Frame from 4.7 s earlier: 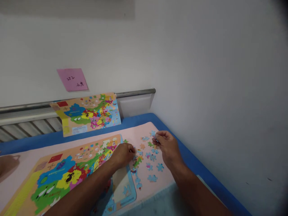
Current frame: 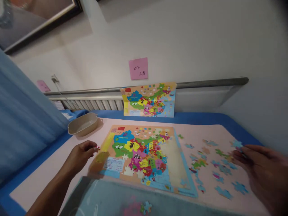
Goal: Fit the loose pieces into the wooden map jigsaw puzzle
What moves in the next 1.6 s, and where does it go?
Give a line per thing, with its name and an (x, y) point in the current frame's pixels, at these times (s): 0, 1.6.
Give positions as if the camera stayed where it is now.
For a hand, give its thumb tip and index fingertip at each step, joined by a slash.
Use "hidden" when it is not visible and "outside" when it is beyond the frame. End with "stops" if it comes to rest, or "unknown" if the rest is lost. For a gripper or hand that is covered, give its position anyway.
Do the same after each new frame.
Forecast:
left hand: (100, 148)/(97, 148) (157, 200)/(153, 204)

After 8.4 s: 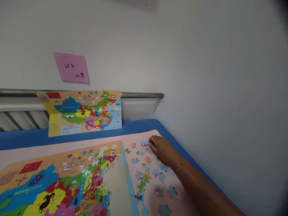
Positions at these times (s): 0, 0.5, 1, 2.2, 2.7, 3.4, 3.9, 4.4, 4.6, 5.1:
light blue puzzle piece with purple marking: hidden hidden hidden hidden hidden (138, 149) (143, 144) stops
light blue puzzle piece: (144, 143) (144, 143) (144, 143) (140, 142) (136, 146) (130, 143) (138, 145) stops
right hand: (152, 144)/(151, 146) (151, 145)/(148, 144) (152, 144)/(149, 144) (152, 142)/(148, 144) (147, 144)/(145, 148) (141, 151)/(138, 148) (145, 139)/(149, 140) stops

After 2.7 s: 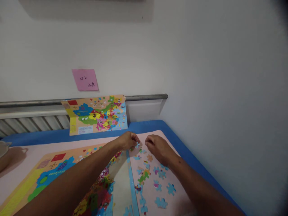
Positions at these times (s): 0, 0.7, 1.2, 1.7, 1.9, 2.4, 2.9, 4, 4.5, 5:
light blue puzzle piece with purple marking: hidden (138, 147) (143, 142) (143, 142) (143, 142) (143, 141) (144, 140) stops
light blue puzzle piece: (138, 144) (132, 141) (139, 143) stops
left hand: (135, 144)/(138, 143) (129, 141)/(132, 139) (137, 142)/(139, 139) (137, 141)/(138, 139) (137, 141)/(138, 139) (137, 140)/(138, 138) (137, 141)/(138, 139) (138, 142)/(139, 140) stops
right hand: (148, 143)/(146, 146) (141, 149)/(139, 145) (144, 138)/(148, 138) (143, 138)/(148, 139) (143, 139)/(148, 139) (143, 138)/(148, 139) (145, 137)/(149, 138) (146, 137)/(146, 135) (145, 137)/(149, 135) (145, 137)/(149, 137)

